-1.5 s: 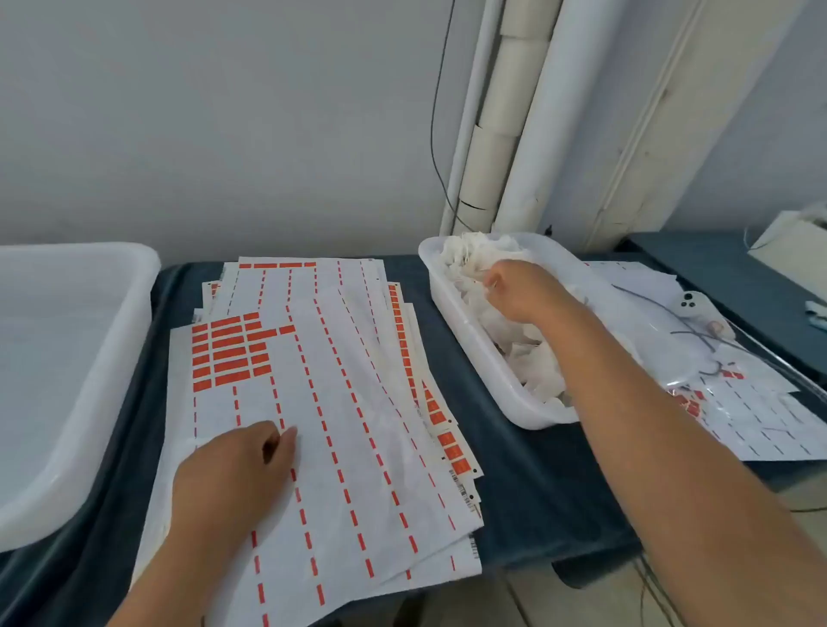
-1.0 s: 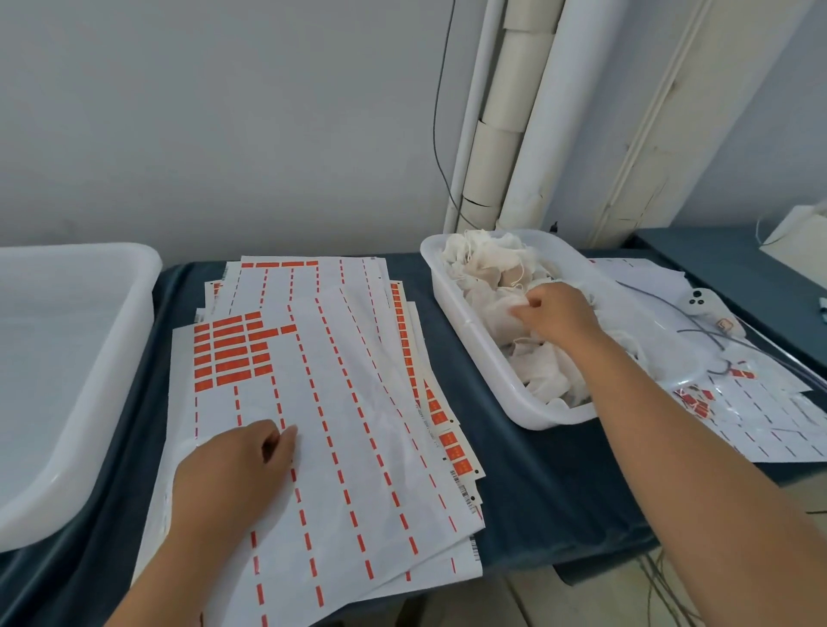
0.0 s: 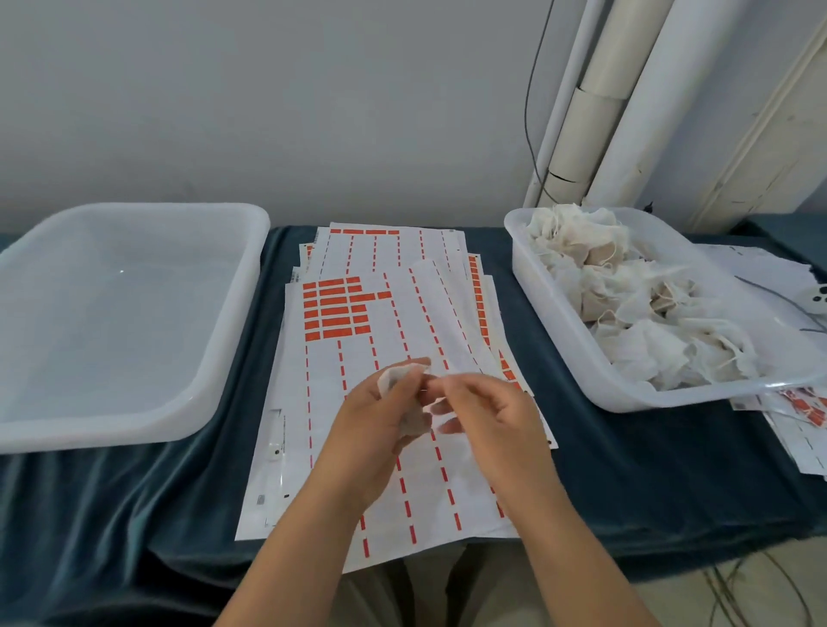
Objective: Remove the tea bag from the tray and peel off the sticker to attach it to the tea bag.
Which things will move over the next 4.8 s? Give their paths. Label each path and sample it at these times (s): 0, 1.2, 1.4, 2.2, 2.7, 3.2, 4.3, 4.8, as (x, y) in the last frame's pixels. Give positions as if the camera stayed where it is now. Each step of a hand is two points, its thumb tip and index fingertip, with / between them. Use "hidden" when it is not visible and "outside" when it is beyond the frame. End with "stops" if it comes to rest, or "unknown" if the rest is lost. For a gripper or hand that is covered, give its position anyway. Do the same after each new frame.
white tea bag: (406, 398) hidden hidden (303, 391) (349, 400) (357, 413) (351, 416) (363, 422)
white sheet of red stickers: (394, 401) (394, 401) (402, 397) (429, 400) (441, 391) (435, 424) (440, 428) (440, 438)
red sticker tag: (320, 335) (320, 335) (320, 335) (320, 335) (320, 335) (384, 342) (392, 357) (396, 349)
left hand: (415, 365)/(429, 370) (361, 367)/(371, 408) (325, 347)/(329, 386) (334, 346)/(321, 341) (370, 340)/(358, 330) (367, 343)/(345, 363) (380, 354)/(355, 361) (386, 344)/(363, 374)
right hand: (443, 374)/(437, 365) (433, 359)/(433, 393) (373, 406)/(397, 377) (442, 452)/(440, 431) (378, 355)/(388, 330) (391, 359)/(396, 334) (398, 353)/(390, 360) (393, 354)/(388, 343)

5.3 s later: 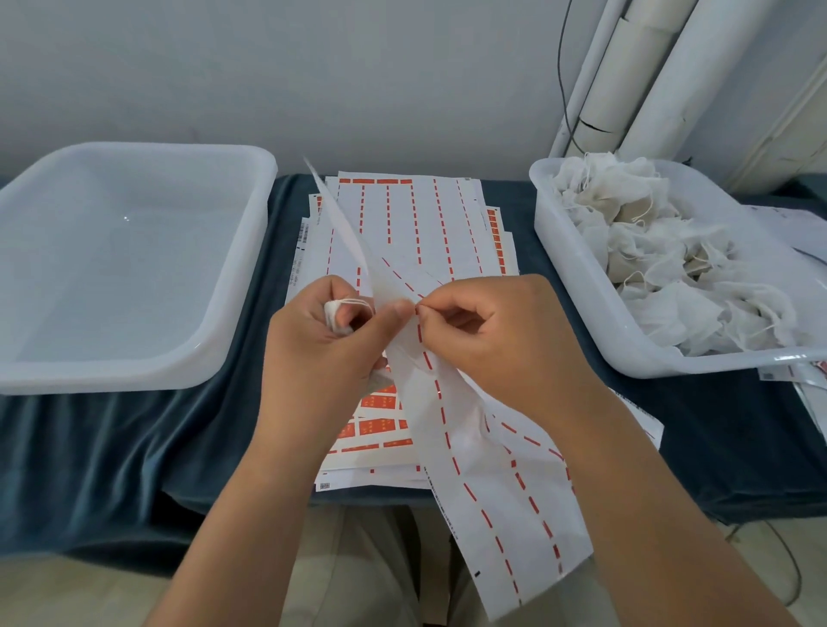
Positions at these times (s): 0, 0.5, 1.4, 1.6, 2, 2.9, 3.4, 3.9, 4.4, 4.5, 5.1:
white tea bag: (372, 375) (372, 393) (372, 408) (374, 408) (355, 404) (386, 405) (392, 427) (364, 381) (372, 451) (373, 452) (386, 422)
white sheet of red stickers: (459, 394) (453, 395) (455, 410) (454, 410) (454, 398) (509, 429) stops
red sticker tag: (417, 308) (392, 305) (412, 325) (419, 320) (434, 312) (439, 342) (426, 345) (414, 345) (411, 351) (414, 353) (431, 346)
left hand: (403, 298)/(365, 331) (384, 310)/(341, 342) (395, 325)/(352, 363) (397, 322)/(359, 361) (368, 320)/(337, 358) (384, 319)/(398, 341) (407, 340)/(432, 357) (402, 348)/(423, 367) (406, 349)/(401, 393) (412, 352)/(393, 397) (387, 338)/(407, 336)
right hand: (421, 307)/(414, 318) (422, 305)/(396, 294) (416, 316)/(423, 331) (425, 306)/(428, 328) (459, 297)/(452, 301) (443, 340)/(430, 332) (417, 348)/(396, 336) (416, 349)/(393, 338) (414, 355)/(396, 345) (417, 355)/(399, 349) (423, 338)/(411, 321)

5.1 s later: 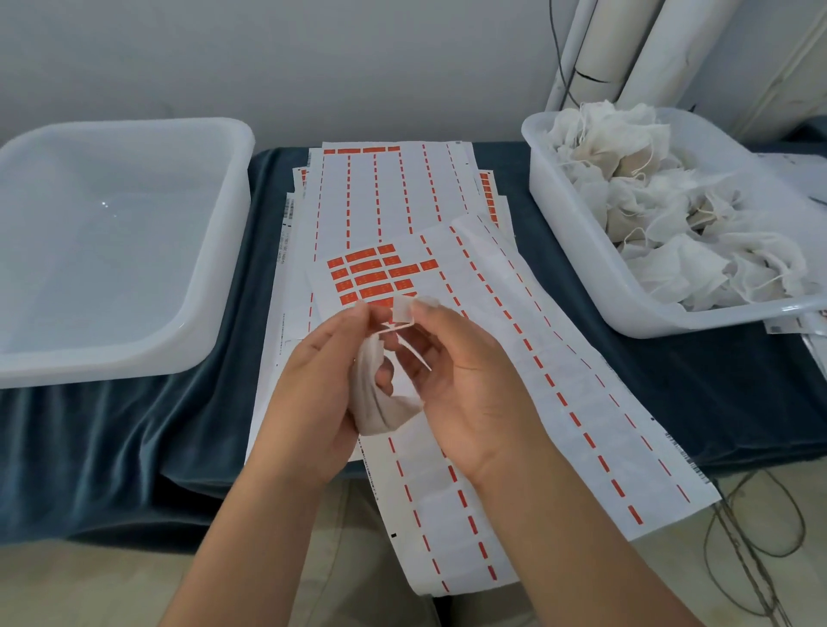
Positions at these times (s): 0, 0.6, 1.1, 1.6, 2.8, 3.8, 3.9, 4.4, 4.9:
white tea bag: (377, 394) (403, 423) (389, 418) (377, 419) (370, 415) (379, 399) (378, 392) (84, 181) (210, 190)
red sticker tag: (410, 309) (395, 315) (396, 316) (395, 327) (391, 330) (388, 316) (376, 316) (107, 84) (146, 143)
left hand: (373, 308)/(396, 306) (397, 327)/(420, 318) (390, 319)/(412, 327) (381, 329)/(396, 320) (391, 329)/(382, 339) (376, 322)/(383, 318) (362, 315)/(369, 318) (117, 88)/(114, 109) (203, 142)/(204, 151)
right hand: (411, 306)/(399, 290) (392, 316)/(384, 340) (385, 323)/(376, 312) (416, 312)/(386, 309) (418, 268)/(411, 281) (395, 320)/(383, 313) (386, 323)/(375, 316) (388, 338)/(384, 363) (449, 323)/(434, 346)

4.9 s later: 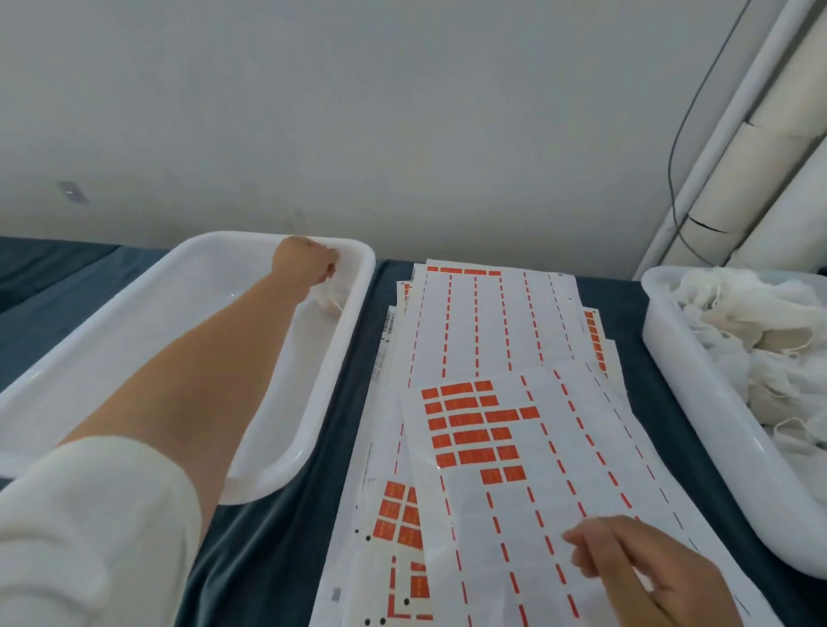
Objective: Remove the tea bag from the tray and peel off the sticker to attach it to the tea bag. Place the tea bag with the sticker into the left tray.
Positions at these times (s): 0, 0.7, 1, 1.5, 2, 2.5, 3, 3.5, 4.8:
white tea bag: hidden hidden hidden (744, 539) (624, 555) (607, 608) outside (421, 557) outside
white sheet of red stickers: (562, 517) (562, 517) (562, 517) (562, 517) (562, 517) (562, 517) (562, 517) (588, 558) (568, 560)
red sticker tag: (293, 275) (302, 311) stops
red sticker tag: (503, 474) (503, 474) (503, 474) (503, 474) (503, 474) (503, 474) (503, 474) (503, 474) (554, 504)
left hand: (330, 259)/(328, 267) (386, 220)/(373, 239) (549, 410)/(527, 429) outside/(777, 462) (681, 506)/(650, 484) (586, 495)/(618, 551) (535, 562)/outside (444, 464)/(423, 470) (539, 539)/(512, 480)
right hand: (585, 542)/(559, 562) (730, 378)/(703, 343) (748, 367)/(760, 372) (743, 519)/(754, 524) (715, 534)/(693, 573) (736, 557)/outside (655, 562)/(686, 624) (482, 541)/(507, 495) (566, 552)/(553, 519)

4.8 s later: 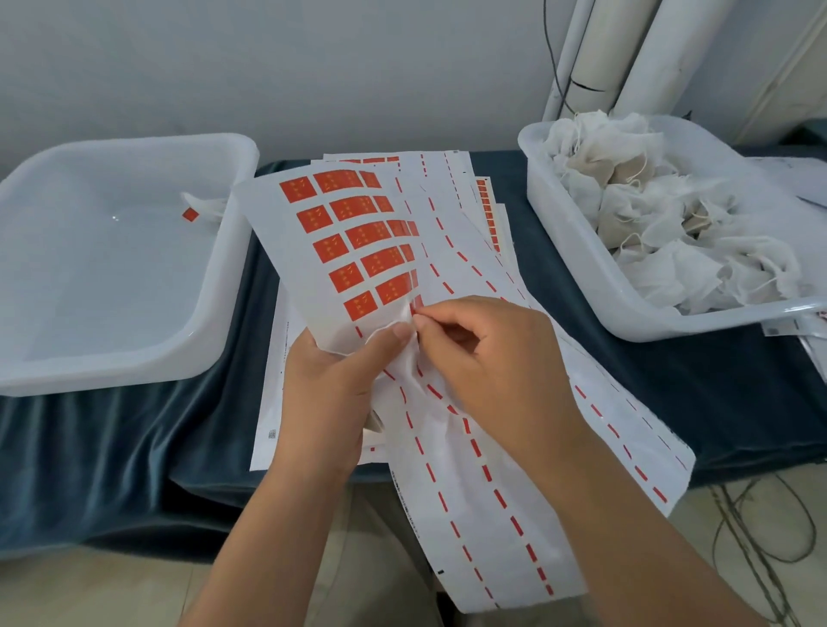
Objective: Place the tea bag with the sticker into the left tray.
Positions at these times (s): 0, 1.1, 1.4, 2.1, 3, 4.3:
white tea bag: (372, 420) (367, 424) (367, 427) (374, 429) (366, 424) (401, 420)
white sheet of red stickers: (472, 381) (462, 393) (460, 393) (464, 371) (447, 376) (514, 415)
red sticker tag: (417, 304) (414, 320) (414, 318) (410, 310) (433, 303) (463, 342)
left hand: (398, 322)/(378, 288) (396, 330)/(375, 292) (395, 332)/(374, 295) (394, 332)/(383, 298) (385, 324)/(362, 293) (421, 327)/(432, 306)
right hand: (416, 323)/(416, 313) (409, 323)/(409, 321) (414, 315)/(412, 322) (412, 320)/(412, 310) (434, 297)/(435, 313) (464, 343)/(452, 341)

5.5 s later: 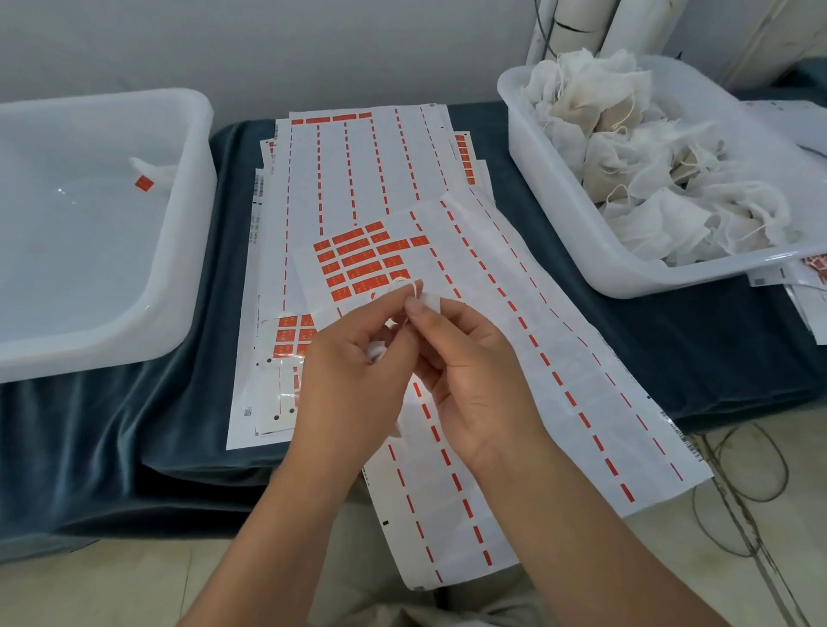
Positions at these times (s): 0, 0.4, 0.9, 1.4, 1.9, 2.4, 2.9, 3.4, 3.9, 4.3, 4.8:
white tea bag: (385, 388) (384, 397) (396, 394) (399, 396) (393, 427) (383, 439) (379, 434) (373, 438) (377, 437) (383, 417) (379, 412)
red sticker tag: (424, 300) (414, 302) (417, 297) (407, 303) (408, 310) (408, 314) (400, 319) (394, 322) (395, 328) (378, 325) (383, 317)
left hand: (414, 313)/(417, 280) (422, 329)/(386, 250) (398, 313)/(405, 308) (362, 301)/(390, 306) (394, 314)/(414, 311) (399, 315)/(414, 316) (390, 322)/(402, 324) (384, 326)/(388, 321) (391, 332)/(397, 332) (378, 333)/(381, 328) (375, 317)/(383, 319)
right hand: (414, 307)/(402, 297) (414, 303)/(404, 299) (415, 298)/(400, 288) (407, 301)/(392, 308) (397, 309)/(401, 302) (396, 313)/(386, 323) (394, 316)/(403, 310) (414, 295)/(403, 303) (418, 283)/(404, 296) (385, 318)/(386, 325) (394, 311)/(393, 320)

